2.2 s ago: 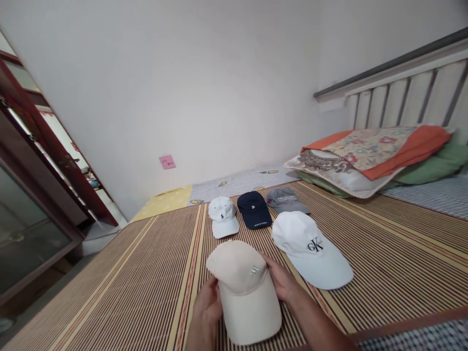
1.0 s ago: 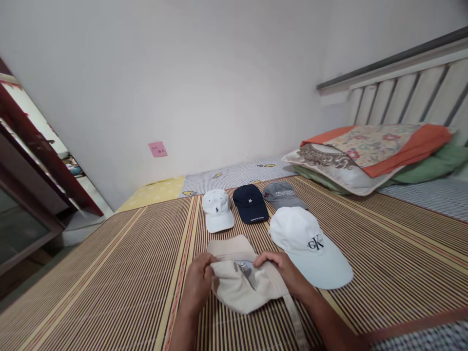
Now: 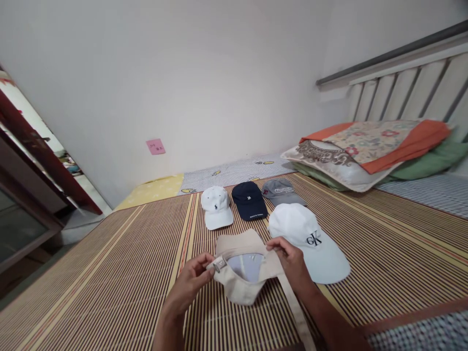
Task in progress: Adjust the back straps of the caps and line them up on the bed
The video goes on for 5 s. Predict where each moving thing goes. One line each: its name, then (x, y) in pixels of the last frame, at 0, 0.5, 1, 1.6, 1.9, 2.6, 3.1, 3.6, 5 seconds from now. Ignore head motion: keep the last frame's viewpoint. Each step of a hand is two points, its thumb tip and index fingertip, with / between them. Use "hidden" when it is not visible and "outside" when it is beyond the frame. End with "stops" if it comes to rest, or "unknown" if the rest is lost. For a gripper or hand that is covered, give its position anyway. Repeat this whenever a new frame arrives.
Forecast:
left hand: (219, 268)/(217, 270) (213, 269)/(218, 262) (216, 270)/(213, 271) (213, 261)/(210, 270) (216, 260)/(214, 269) (213, 258)/(215, 259) (218, 259)/(221, 255) (216, 261)/(221, 259) (223, 255)/(223, 251)
right hand: (275, 250)/(267, 247) (269, 251)/(263, 238) (264, 269)/(265, 275) (265, 259)/(260, 261) (271, 272)/(263, 270) (268, 247)/(267, 250) (258, 260)/(255, 255) (271, 238)/(279, 208) (246, 236)/(241, 231)

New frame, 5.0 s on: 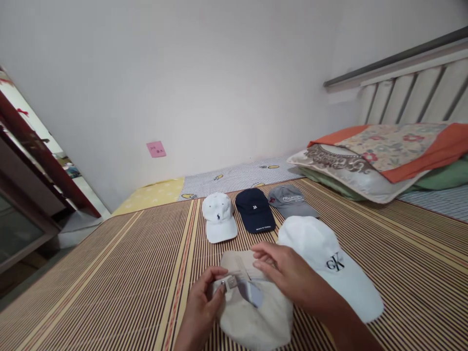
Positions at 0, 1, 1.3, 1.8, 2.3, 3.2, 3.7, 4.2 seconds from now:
left hand: (228, 283)/(227, 276) (228, 296)/(231, 280) (223, 282)/(223, 277) (222, 278)/(226, 280) (235, 289)/(228, 292) (225, 280)/(226, 290) (223, 282)/(223, 293) (219, 290)/(217, 299)
right hand: (257, 261)/(250, 253) (266, 286)/(258, 289) (260, 274)/(251, 268) (257, 285)/(248, 273) (247, 312)/(239, 299) (261, 284)/(247, 275) (259, 289)/(246, 272) (276, 290)/(272, 290)

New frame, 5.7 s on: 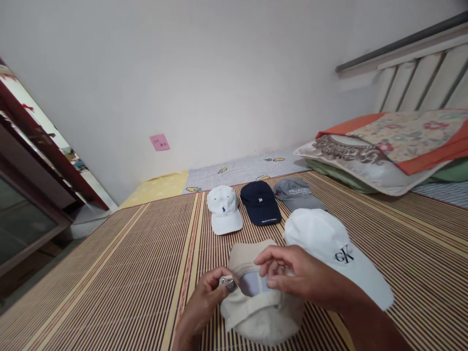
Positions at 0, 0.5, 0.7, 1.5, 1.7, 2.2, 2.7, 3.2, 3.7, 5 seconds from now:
left hand: (236, 282)/(236, 287) (227, 275)/(227, 288) (229, 278)/(232, 287) (231, 280)/(234, 287) (231, 279)/(235, 287) (234, 277)/(238, 289) (236, 279)/(238, 291) (237, 282)/(239, 296) (239, 281)/(237, 295) (241, 283)/(240, 294)
right hand: (266, 286)/(257, 269) (266, 323)/(267, 305) (263, 284)/(262, 286) (249, 281)/(255, 294) (248, 282)/(256, 294) (248, 280)/(259, 294) (250, 282)/(259, 297) (253, 287)/(251, 299) (251, 288)/(253, 299) (264, 280)/(259, 285)

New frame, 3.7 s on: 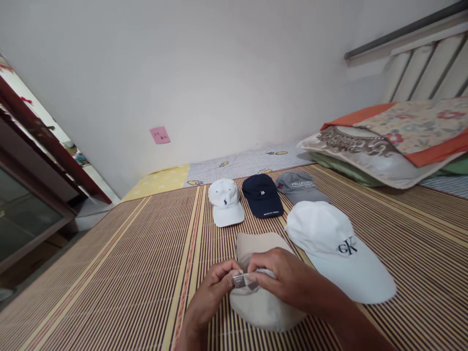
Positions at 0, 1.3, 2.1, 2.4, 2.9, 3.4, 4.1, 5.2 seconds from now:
left hand: (240, 270)/(238, 284) (242, 273)/(241, 284) (245, 273)/(241, 285) (247, 277)/(242, 287) (248, 277)/(249, 294) (247, 278)/(250, 292) (214, 258)/(244, 265) (245, 275)/(239, 266)
right hand: (253, 278)/(254, 288) (266, 270)/(260, 274) (269, 266)/(267, 273) (268, 274)/(270, 282) (265, 279)/(268, 285) (264, 284)/(261, 288) (258, 275)/(259, 281) (262, 276)/(264, 278)

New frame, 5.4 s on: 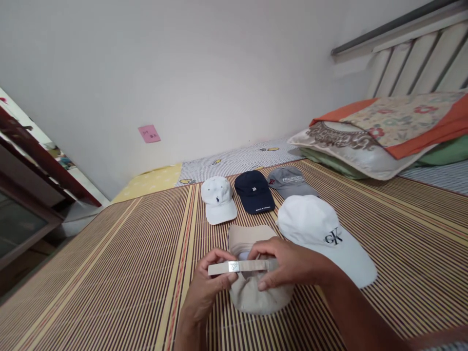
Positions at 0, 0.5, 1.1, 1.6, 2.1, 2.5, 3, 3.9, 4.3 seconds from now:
right hand: (261, 293)/(253, 273) (259, 268)/(254, 268) (249, 274)/(256, 281) (248, 269)/(256, 276) (250, 271)/(257, 278) (250, 270)/(257, 277) stops

